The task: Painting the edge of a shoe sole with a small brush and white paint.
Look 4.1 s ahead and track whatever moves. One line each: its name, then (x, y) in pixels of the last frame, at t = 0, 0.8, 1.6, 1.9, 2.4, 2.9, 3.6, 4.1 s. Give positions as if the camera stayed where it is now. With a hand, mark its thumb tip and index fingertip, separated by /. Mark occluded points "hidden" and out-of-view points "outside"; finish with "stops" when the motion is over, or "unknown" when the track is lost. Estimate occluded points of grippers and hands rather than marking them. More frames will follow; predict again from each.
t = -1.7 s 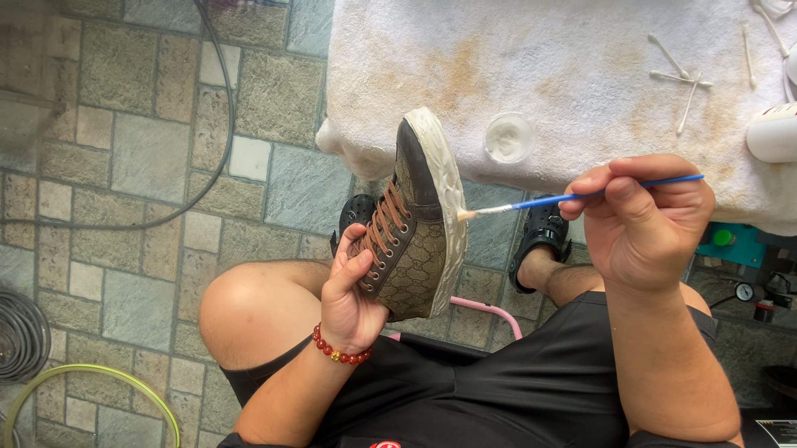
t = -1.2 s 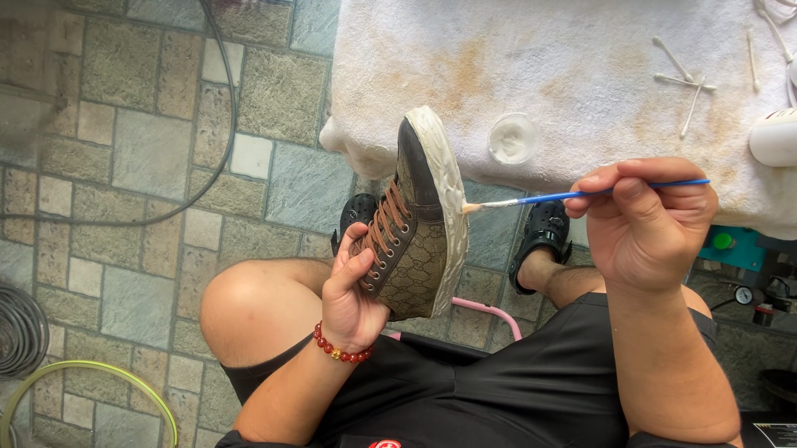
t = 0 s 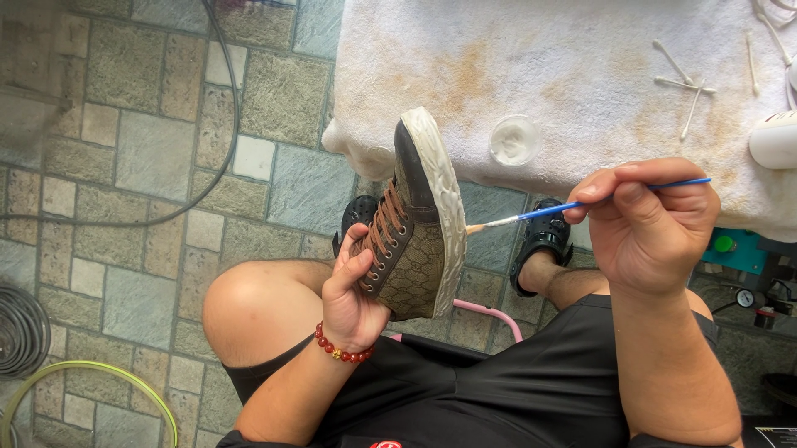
brown patterned sneaker: (417, 224) (424, 228) (424, 228) (404, 222) (381, 226) (360, 229) (357, 225) (366, 220)
small blue paintbrush: (587, 203) (595, 195) (620, 175) (600, 149) (565, 154) (604, 123) (606, 118) (601, 125)
left hand: (366, 253)/(364, 226) (372, 254)/(370, 229) (371, 254)/(369, 228) (358, 248)/(353, 224) (335, 249)/(329, 229) (313, 248)/(308, 235) (308, 257)/(298, 236) (323, 262)/(307, 232)
right hand: (632, 189)/(621, 185) (646, 184)/(633, 182) (676, 165)/(663, 169) (623, 130)/(622, 126) (579, 141)/(577, 134) (621, 110)/(620, 101) (613, 102)/(612, 97) (605, 109)/(606, 104)

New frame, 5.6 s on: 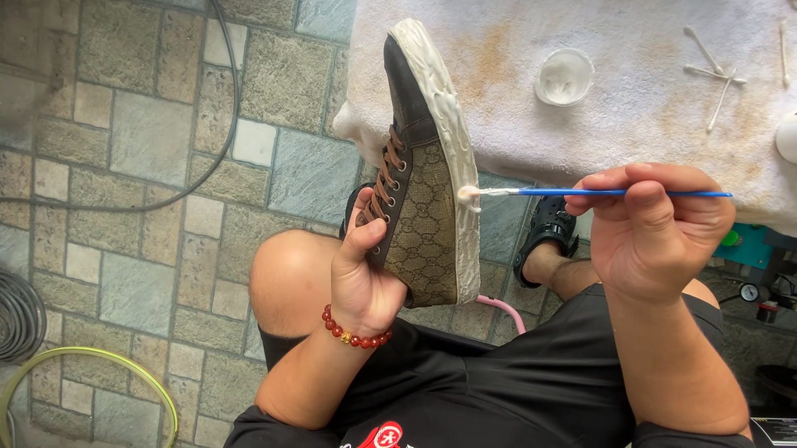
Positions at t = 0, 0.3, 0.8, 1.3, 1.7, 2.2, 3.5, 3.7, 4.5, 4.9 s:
small blue paintbrush: (595, 193) (603, 211) (607, 212) (601, 201) (621, 209) (604, 222) (598, 223) (592, 230) (583, 237) (604, 230)
right hand: (649, 190)/(627, 180) (653, 204)/(630, 193) (655, 204)/(632, 193) (655, 179)/(625, 185) (675, 197)/(644, 195) (651, 214)/(624, 201) (638, 224)/(623, 204) (628, 223)/(614, 202) (599, 227)/(587, 211) (632, 218)/(619, 199)

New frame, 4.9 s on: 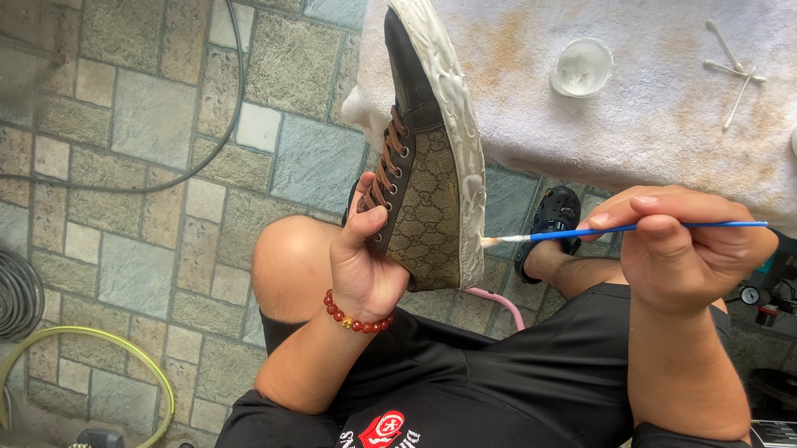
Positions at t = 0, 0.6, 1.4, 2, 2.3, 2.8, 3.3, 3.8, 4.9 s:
brown patterned sneaker: (432, 157) (433, 157) (444, 164) (441, 165) (435, 165) (422, 156) (413, 154) (404, 148) (377, 147)
small blue paintbrush: (624, 229) (625, 226) (635, 219) (658, 211) (628, 195) (548, 197) (545, 210) (570, 210) (573, 217)
left hand: (379, 213)/(373, 175) (380, 213)/(374, 175) (389, 217)/(383, 177) (388, 216)/(382, 178) (383, 217)/(380, 177) (377, 229)/(412, 169) (367, 226)/(400, 166) (359, 219)/(385, 164) (332, 212)/(364, 171)
right hand: (656, 217)/(642, 197) (658, 217)/(642, 196) (675, 213)/(656, 196) (702, 205)/(670, 194) (698, 185)/(657, 190) (608, 151)/(577, 166) (596, 168)/(566, 183) (629, 178)/(594, 194) (623, 188)/(596, 205)

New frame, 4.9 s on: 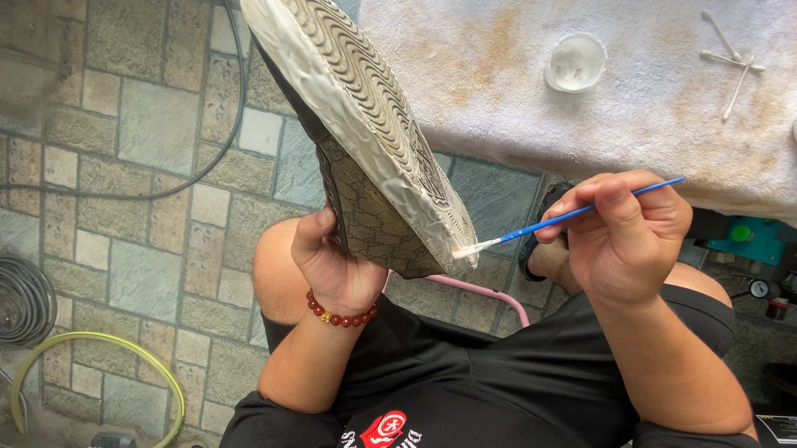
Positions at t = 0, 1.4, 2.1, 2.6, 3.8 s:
brown patterned sneaker: (369, 147) (359, 144) (360, 144) (401, 147) (400, 143)
small blue paintbrush: (569, 215) (568, 213) (573, 214) (598, 208) (582, 196)
left hand: (325, 213)/(356, 171) (319, 212)/(347, 184) (319, 211)/(349, 176) (353, 210)/(365, 159) (353, 201)/(363, 157)
right hand: (619, 185)/(592, 203) (605, 179)/(582, 198) (605, 184)/(583, 200) (647, 179)/(616, 195) (645, 163)/(602, 160)

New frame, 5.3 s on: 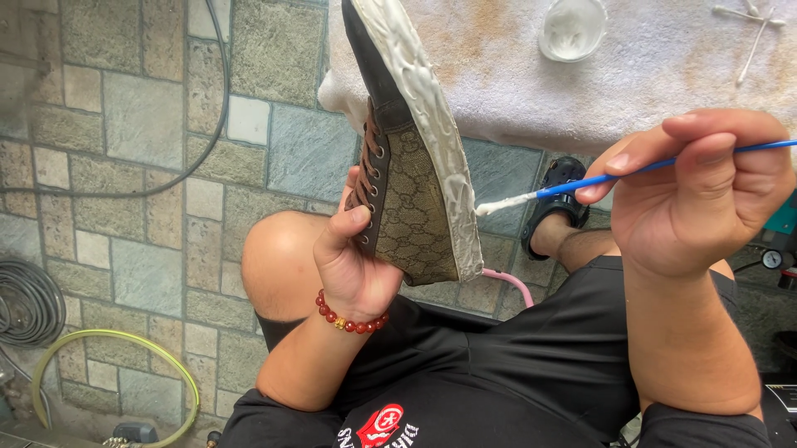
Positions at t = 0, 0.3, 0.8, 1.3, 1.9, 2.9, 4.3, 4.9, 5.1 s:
brown patterned sneaker: (413, 147) (422, 150) (423, 157) (298, 200) (229, 143) (348, 161) (377, 178) (370, 126) (388, 132)
small blue paintbrush: (636, 171) (642, 166) (661, 164) (649, 183) (628, 248) (753, 109) outside (711, 259) (689, 271)
left hand: (362, 212)/(363, 165) (369, 216)/(365, 171) (373, 219)/(366, 174) (286, 215)/(343, 170) (232, 191)/(271, 127) (406, 264)/(283, 154) (363, 316)/(269, 93) (357, 239)/(259, 30) (365, 250)/(285, 42)
right hand: (724, 153)/(671, 137) (731, 153)/(678, 140) (773, 149)/(707, 147) (755, 167)/(699, 177) (679, 257)/(680, 219) outside outside outside outside

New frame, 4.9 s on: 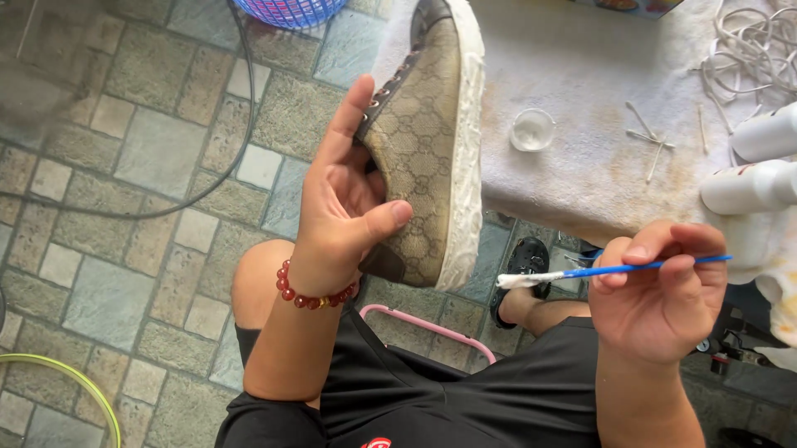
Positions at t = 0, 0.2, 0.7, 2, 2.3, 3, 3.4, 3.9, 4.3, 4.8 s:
brown patterned sneaker: (423, 147) (433, 151) (441, 154) (441, 156) stops
small blue paintbrush: (615, 269) (603, 274) (602, 279) (611, 303) (623, 309) (626, 297) (600, 283) (612, 277) (603, 300) (605, 301)
left hand: (408, 209)/(368, 89) (412, 216)/(379, 98) (419, 222)/(394, 108) (423, 233)/(402, 121) (424, 236)/(401, 119) (425, 237)/(397, 124) (424, 237)/(397, 126) stops
right hand: (692, 263)/(675, 241) (680, 267)/(661, 242) (673, 275)/(659, 250) (676, 310)/(668, 280) (699, 317)/(695, 286) (696, 304)/(697, 267) (670, 279)/(664, 243) (676, 278)/(670, 254) (671, 302)/(666, 272) (674, 301)/(668, 276)

